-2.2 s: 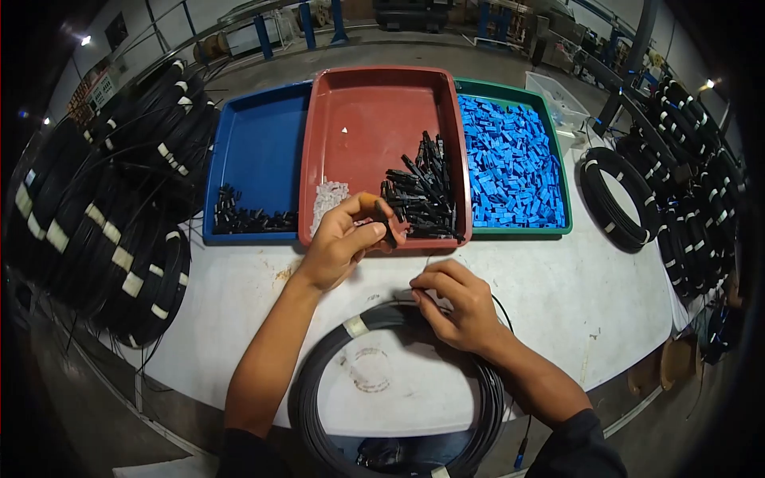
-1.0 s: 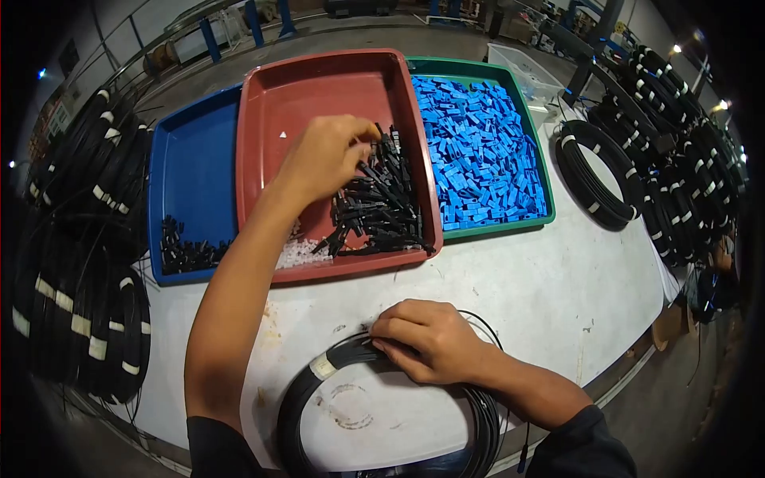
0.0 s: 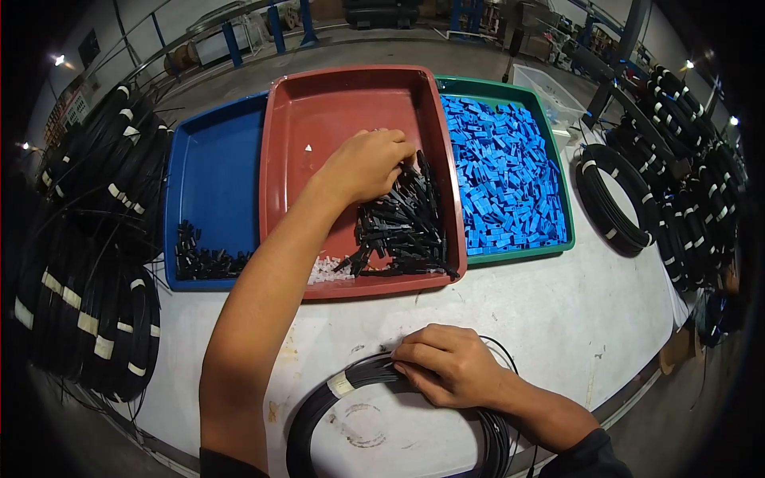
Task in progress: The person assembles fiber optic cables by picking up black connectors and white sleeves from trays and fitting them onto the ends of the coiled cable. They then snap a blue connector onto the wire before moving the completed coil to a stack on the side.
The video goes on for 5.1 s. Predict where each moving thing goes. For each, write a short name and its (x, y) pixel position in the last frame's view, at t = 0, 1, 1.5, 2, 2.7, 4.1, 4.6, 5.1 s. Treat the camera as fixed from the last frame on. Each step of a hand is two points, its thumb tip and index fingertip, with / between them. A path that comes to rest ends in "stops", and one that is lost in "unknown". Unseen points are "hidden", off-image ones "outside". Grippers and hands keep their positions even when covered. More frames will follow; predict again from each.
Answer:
black cable coil: (398, 435) (393, 459) stops
black connector: hidden (363, 327) (359, 339) (375, 354) (390, 366) (365, 371) (362, 366) (372, 372)
left hand: (395, 168)/(407, 160) (361, 341)/(359, 309) (366, 348)/(355, 323) (368, 359)/(372, 347) (374, 364)/(386, 360) (376, 375)/(371, 367) (375, 373)/(367, 363) (386, 377)/(377, 366)

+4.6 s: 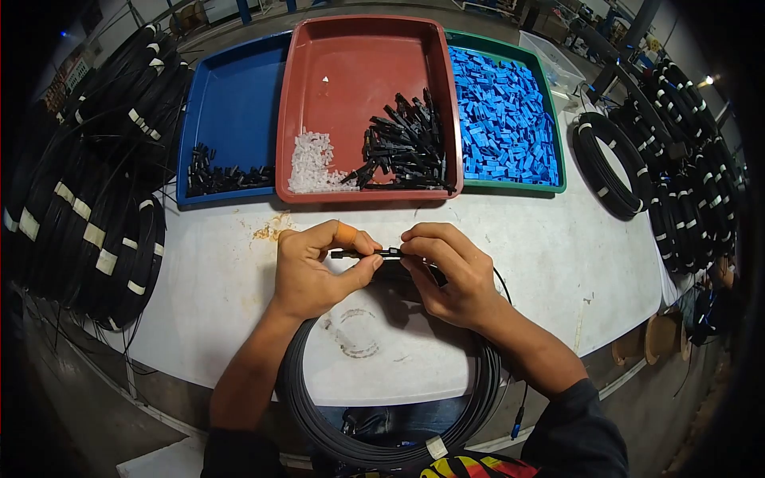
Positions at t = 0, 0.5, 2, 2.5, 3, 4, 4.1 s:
black connector: (363, 253) (373, 261) (398, 263) (399, 264) (400, 259) (386, 251) (385, 252)
left hand: (375, 263)/(368, 250) (385, 268)/(378, 257) (395, 276)/(386, 269) (392, 272)/(389, 263) (395, 267)/(388, 261) (377, 257)/(374, 239) (374, 256)/(367, 226)

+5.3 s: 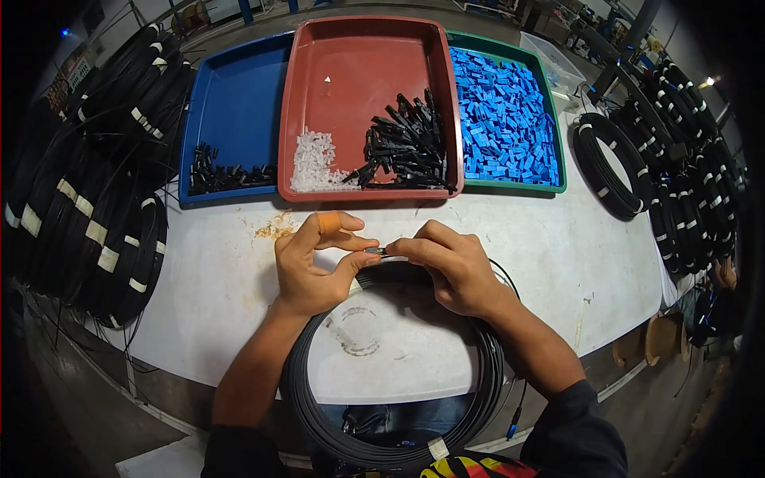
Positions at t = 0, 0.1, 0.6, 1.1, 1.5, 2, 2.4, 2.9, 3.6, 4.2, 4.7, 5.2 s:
black cable coil: (392, 366) (392, 365) (393, 364) (384, 359) (372, 333) (374, 327) (375, 327) (375, 328) (379, 333) (397, 367) (389, 365) (388, 360)
black connector: (381, 251) (378, 252) (376, 251) (375, 257) (386, 266) (385, 272) (384, 270) (383, 271) (378, 268) (402, 233) (398, 234) (398, 238)
small white sleeve: hidden hidden hidden hidden hidden hidden hidden hidden hidden (371, 219) (379, 236) (378, 237)
left hand: (374, 254)/(354, 226) (373, 257)/(353, 227) (375, 255)/(362, 240) (319, 194)/(313, 170) (304, 144)/(313, 137) (314, 139)/(322, 137) (314, 139)/(321, 132) (331, 148)/(338, 145) (331, 150)/(335, 143) (377, 223)/(374, 215) (373, 244)/(375, 231) (374, 245)/(375, 221)
right hand: (425, 266)/(390, 246) (426, 268)/(388, 247) (423, 273)/(384, 252) (419, 275)/(380, 250) (417, 273)/(388, 249) (420, 277)/(390, 252) (421, 276)/(389, 251) (420, 277)/(388, 251) (422, 274)/(389, 252) (430, 245)/(419, 227) (425, 243)/(415, 226) (427, 250)/(412, 232)

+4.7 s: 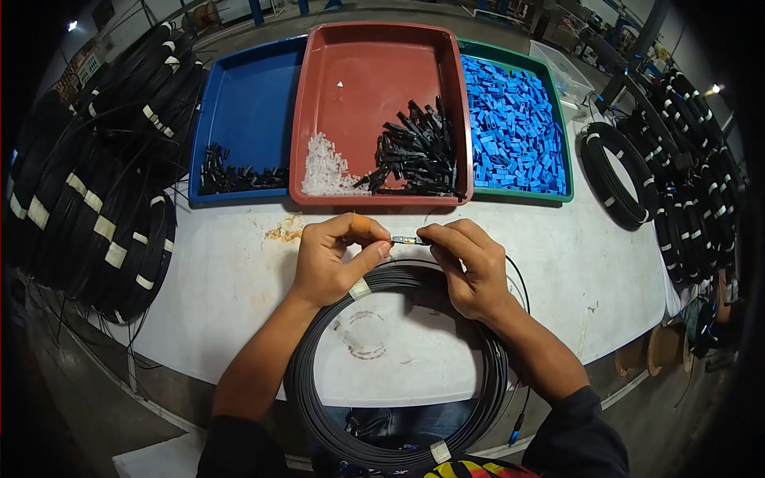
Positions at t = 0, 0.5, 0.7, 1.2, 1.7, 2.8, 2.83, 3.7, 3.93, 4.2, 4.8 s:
black cable coil: (396, 368) (395, 364) (394, 365) (395, 370) (396, 369) (400, 367) (400, 367) (434, 353) (437, 343) (440, 333) (440, 332)
black connector: (409, 240) (408, 244) (407, 246) (405, 267) (407, 266) (400, 259) (401, 259) (387, 271) hidden hidden hidden
small white sleeve: (390, 241) (388, 243) (388, 248) hidden hidden (380, 259) (381, 258) hidden hidden hidden hidden
left hand: (384, 249)/(385, 237) (384, 250)/(385, 227) (389, 256)/(389, 217) (399, 310)/(399, 265) (399, 303)/(394, 272) (344, 258)/(387, 233) (341, 251)/(386, 233) (403, 207)/(395, 208) (500, 185)/(504, 174) (519, 157)/(533, 155) (531, 163)/(535, 164)
right hand: (435, 250)/(425, 233) (436, 257)/(423, 238) (436, 259)/(421, 240) (434, 265)/(415, 259) (431, 271)/(414, 260) (431, 271)/(410, 251) (432, 271)/(410, 250) (414, 284)/(399, 267) (417, 291)/(398, 268) (420, 285)/(402, 263) (421, 286)/(405, 259)

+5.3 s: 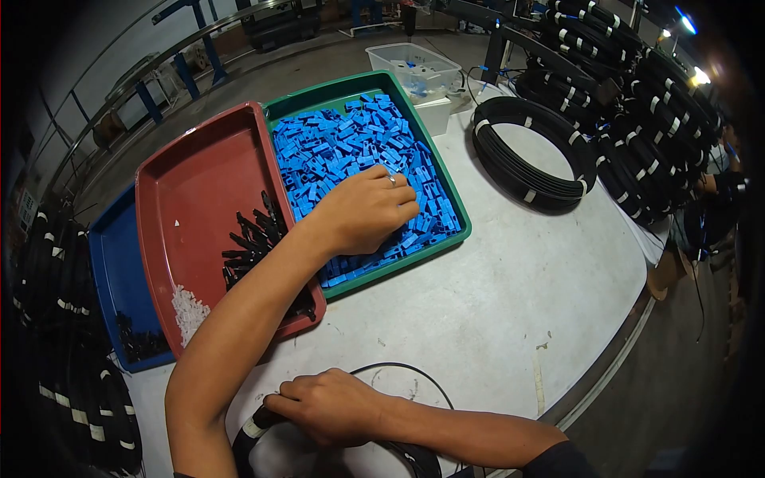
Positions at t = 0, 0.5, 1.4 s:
black cable coil: (337, 460) (331, 462) (327, 472)
left hand: (393, 220)/(403, 216) (411, 237)/(427, 232) (336, 229)/(322, 217)

